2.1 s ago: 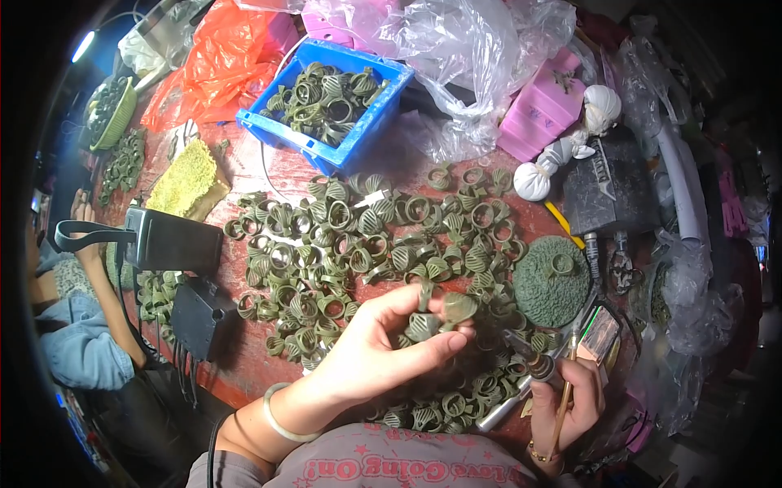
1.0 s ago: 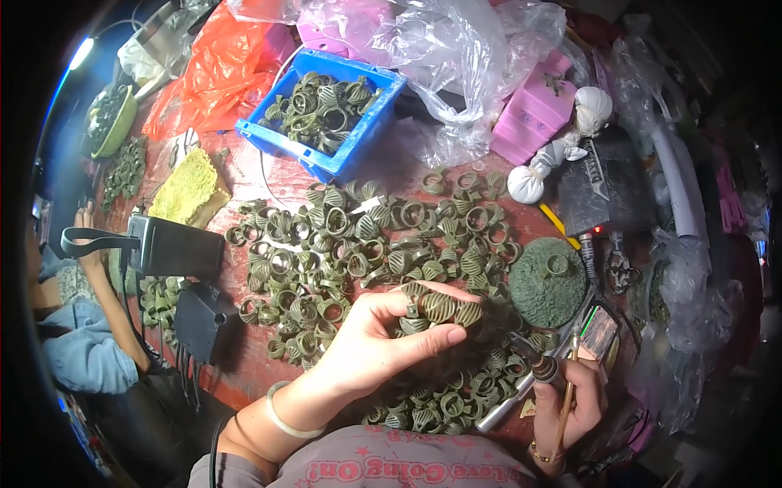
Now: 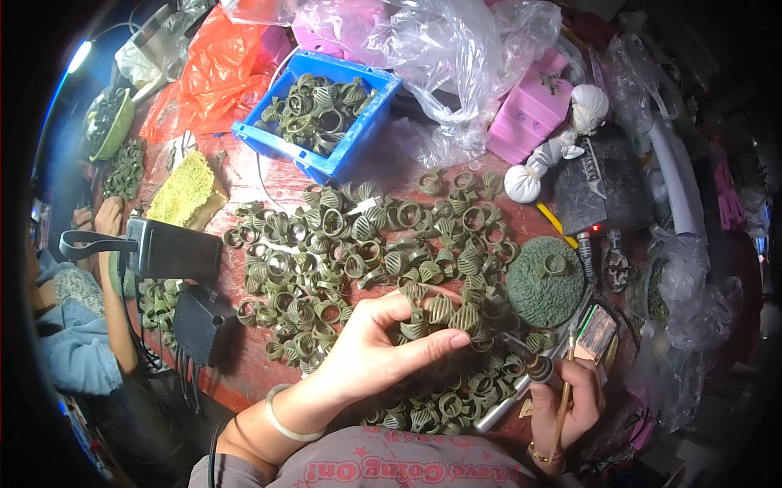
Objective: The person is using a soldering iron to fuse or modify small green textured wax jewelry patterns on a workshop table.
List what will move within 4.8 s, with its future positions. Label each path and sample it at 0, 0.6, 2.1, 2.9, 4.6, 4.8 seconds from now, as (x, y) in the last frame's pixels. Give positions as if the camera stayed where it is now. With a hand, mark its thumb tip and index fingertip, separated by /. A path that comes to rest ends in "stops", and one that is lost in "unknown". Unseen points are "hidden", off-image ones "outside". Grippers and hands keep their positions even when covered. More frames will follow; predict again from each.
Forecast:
bunch of green ribbed wax rings: (436, 312) (436, 316) (467, 356) (452, 322) (438, 313) (437, 314)
soldering iron: (540, 368) (542, 371) (582, 426) (602, 397) (529, 374) (522, 376)
thin wooden-handled brush: (565, 400) (565, 402) (579, 403) (594, 382) (562, 401) (557, 402)
left hand: (462, 340)/(460, 316) (458, 346)/(453, 323) (474, 383)/(481, 365) (467, 344)/(472, 326) (435, 329)/(466, 305) (435, 335)/(466, 308)
right hand: (518, 384)/(554, 365) (518, 386)/(553, 365) (528, 391)/(549, 376) (571, 370)/(576, 361) (517, 391)/(547, 365) (514, 392)/(542, 368)

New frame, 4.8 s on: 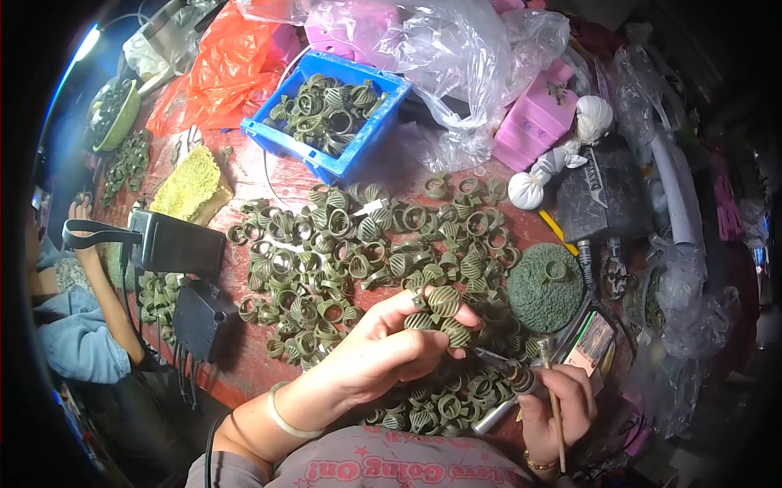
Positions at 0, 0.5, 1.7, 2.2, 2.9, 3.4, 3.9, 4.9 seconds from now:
soldering iron: (520, 378) (523, 375) (528, 374) (521, 374) (542, 373) (529, 370) (529, 373) (526, 375)
left hand: (437, 336)/(468, 311) (438, 337)/(469, 312) (441, 341)/(466, 311) (443, 342)/(466, 311) (453, 355)/(468, 313) stops
right hand: (513, 394)/(541, 371) (514, 391)/(543, 368) (517, 390)/(546, 369) (512, 390)/(542, 369) (531, 386)/(559, 366) (518, 385)/(549, 366) stops

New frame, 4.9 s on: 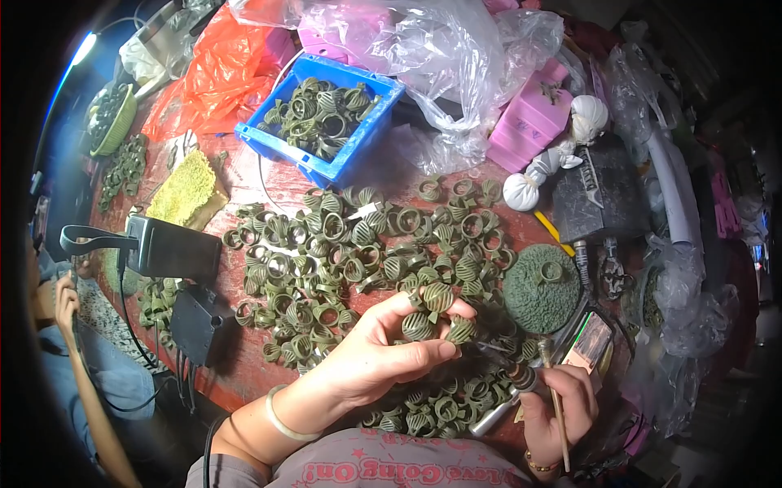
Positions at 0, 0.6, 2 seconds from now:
soldering iron: (523, 377) (531, 375) (540, 381)

